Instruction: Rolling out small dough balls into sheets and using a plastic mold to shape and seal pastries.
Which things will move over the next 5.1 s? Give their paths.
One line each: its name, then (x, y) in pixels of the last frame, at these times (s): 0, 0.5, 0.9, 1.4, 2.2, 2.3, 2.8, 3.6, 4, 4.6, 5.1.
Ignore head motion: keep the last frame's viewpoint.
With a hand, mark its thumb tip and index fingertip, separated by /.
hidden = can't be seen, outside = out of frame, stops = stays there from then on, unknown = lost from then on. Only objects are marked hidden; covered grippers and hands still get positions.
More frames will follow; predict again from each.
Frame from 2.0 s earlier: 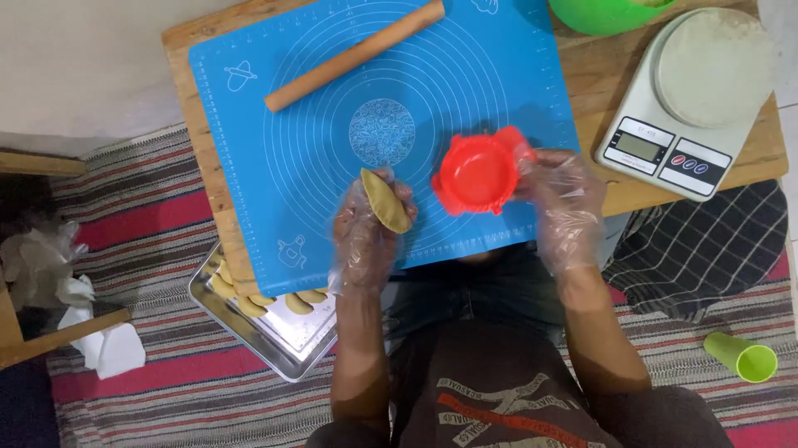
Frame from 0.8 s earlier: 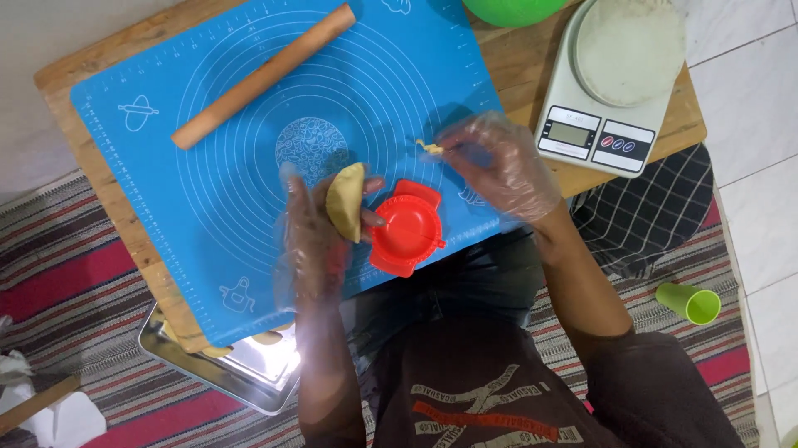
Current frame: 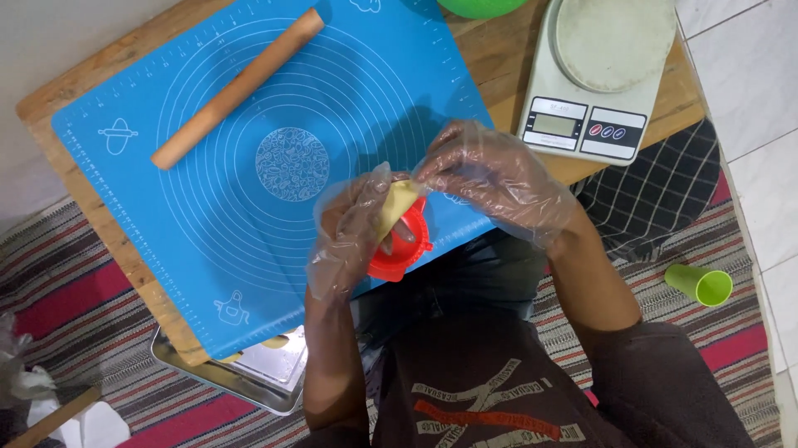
half-moon pastry: (397, 204) (409, 203) (402, 205) (401, 206) (406, 205) (406, 205) (421, 234) (422, 232) (408, 230) (401, 231) (396, 222)
small dough scrap: hidden hidden hidden hidden (462, 191) (458, 191) (458, 191) (464, 187) (460, 179) (457, 159) (455, 142)
left hand: (382, 179)/(404, 182) (408, 196)/(418, 187) (411, 186)/(413, 174) (411, 194)/(411, 182) (406, 177)/(416, 172) (405, 182)/(413, 176) (438, 202)/(438, 183) (439, 200)/(436, 191) (420, 196)/(423, 192) (414, 191)/(415, 191) (398, 182)/(402, 185)
right hand: (431, 181)/(417, 177) (429, 186)/(420, 176) (431, 185)/(419, 179) (437, 193)/(427, 189) (478, 181)/(467, 183) (468, 181)/(462, 184) (467, 179)/(462, 184) (463, 181)/(461, 182) (464, 177)/(458, 170) (439, 194)/(432, 189) (445, 147)/(447, 160)

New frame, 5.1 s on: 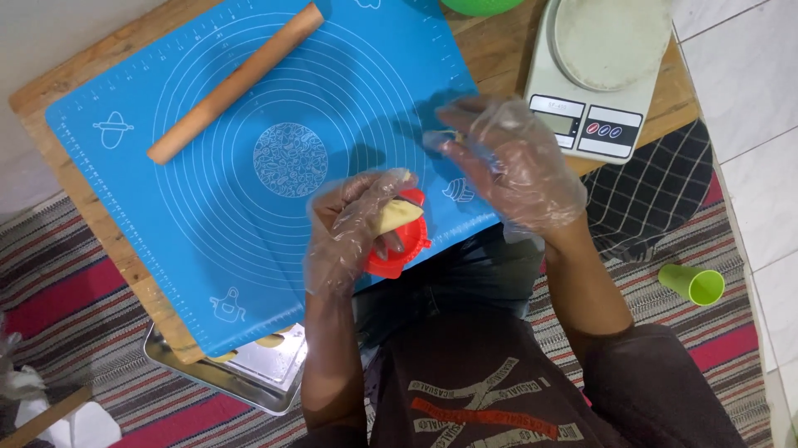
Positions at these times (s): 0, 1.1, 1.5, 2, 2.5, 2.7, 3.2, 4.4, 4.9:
left hand: (399, 176)/(403, 180) (391, 174)/(415, 192) (389, 183)/(418, 199) (377, 179)/(411, 182) (379, 169)/(410, 172) (380, 166)/(411, 170) (378, 168)/(409, 169) (384, 176)/(411, 175) (386, 178)/(412, 184)
right hand: (446, 142)/(448, 155) (425, 190)/(421, 183) (424, 191)/(418, 184) (423, 189)/(416, 190) (420, 198)/(414, 191) (421, 203)/(414, 193) (420, 203)/(416, 190) (423, 206)/(417, 189) (415, 198)/(407, 182)

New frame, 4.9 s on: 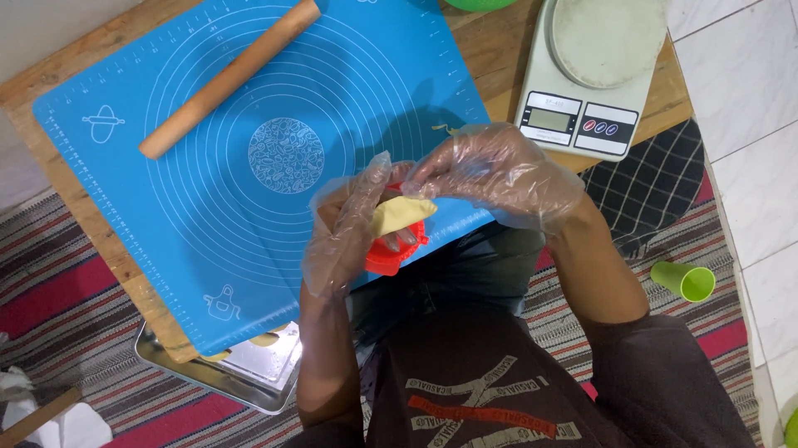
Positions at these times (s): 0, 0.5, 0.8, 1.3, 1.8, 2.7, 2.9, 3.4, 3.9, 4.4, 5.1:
left hand: (385, 173)/(410, 180) (383, 173)/(407, 182) (381, 176)/(406, 187) (381, 166)/(407, 170) (378, 169)/(406, 173) (390, 179)/(399, 176) (392, 182)/(399, 177) (391, 196)/(400, 182) (387, 219)/(406, 204) (369, 218)/(388, 204) (372, 206)/(382, 193)
right hand: (414, 192)/(406, 176) (405, 202)/(403, 184) (404, 191)/(400, 175) (405, 195)/(403, 177) (410, 190)/(408, 170) (413, 163)/(409, 152) (424, 175)/(417, 164) (408, 207)/(411, 196) (420, 236)/(413, 219) (412, 227)/(416, 215) (404, 214)/(414, 210)

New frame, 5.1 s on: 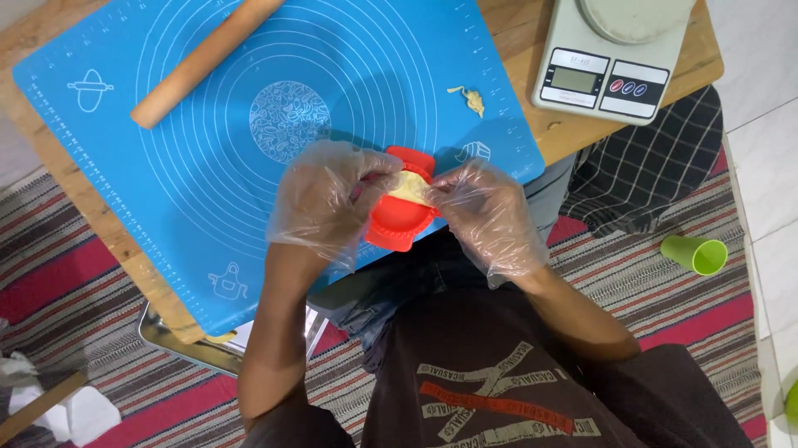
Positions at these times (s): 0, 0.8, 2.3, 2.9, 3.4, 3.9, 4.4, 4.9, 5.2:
left hand: (388, 175)/(399, 160) (382, 163)/(397, 153) (384, 194)/(382, 169) (378, 200)/(371, 161) (379, 204)/(388, 163) (394, 203)/(399, 161) (397, 199)/(400, 159) (382, 210)/(377, 169) (384, 216)/(374, 170)
right hand: (423, 182)/(434, 178) (435, 174)/(440, 174) (428, 210)/(439, 174) (432, 203)/(437, 166) (439, 206)/(426, 176) (458, 197)/(421, 188) (450, 194)/(435, 195) (454, 208)/(436, 189) (448, 218)/(438, 187)

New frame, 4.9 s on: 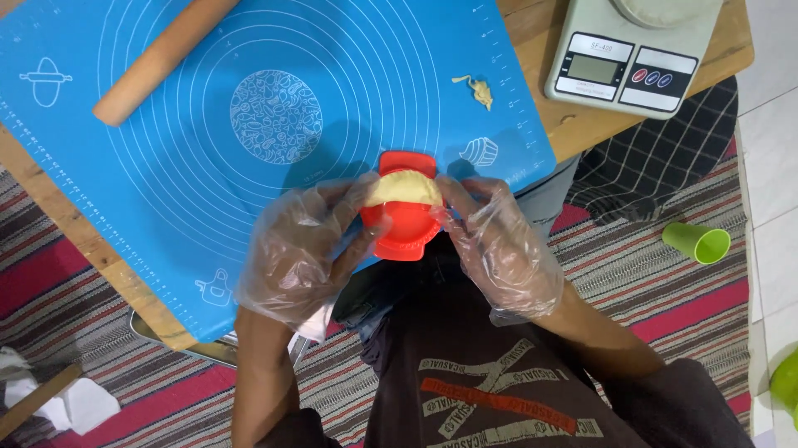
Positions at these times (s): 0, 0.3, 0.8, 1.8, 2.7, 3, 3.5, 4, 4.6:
red plastic dumpling mold: (404, 208) (404, 208) (404, 208) (398, 206) (418, 216) (426, 217) (436, 193) (404, 251) (402, 239)
half-moon pastry: (404, 189) (407, 188) (405, 190) (402, 191) (426, 206) hidden hidden hidden hidden
left hand: (379, 222)/(373, 177) (381, 227)/(370, 180) (392, 255)/(340, 207) (412, 244)/(356, 213) (411, 261)/(369, 208) (448, 242)/(431, 189) (442, 242)/(414, 196) (321, 243)/(373, 262) (336, 238)/(370, 229)
right hand: (457, 218)/(438, 201) (450, 228)/(440, 199) (459, 225)/(465, 186) (441, 169)/(442, 161) (471, 200)/(462, 174) (480, 201)/(462, 185) (430, 233)/(438, 183) (419, 276)/(427, 235) (429, 262)/(431, 225)

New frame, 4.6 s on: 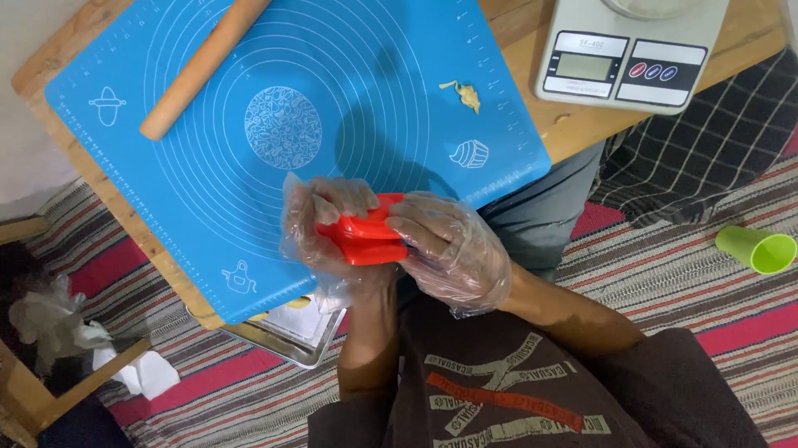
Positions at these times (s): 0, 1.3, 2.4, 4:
red plastic dumpling mold: (367, 231) (373, 199) (359, 169) (381, 148)
half-moon pastry: hidden hidden (379, 165) (304, 252)
left hand: (304, 229)/(337, 221) (326, 190)/(307, 157) (325, 197)/(315, 189) (279, 252)/(304, 214)
right hand: (394, 253)/(389, 219) (399, 225)/(414, 185) (410, 149)/(416, 137) (429, 130)/(445, 124)

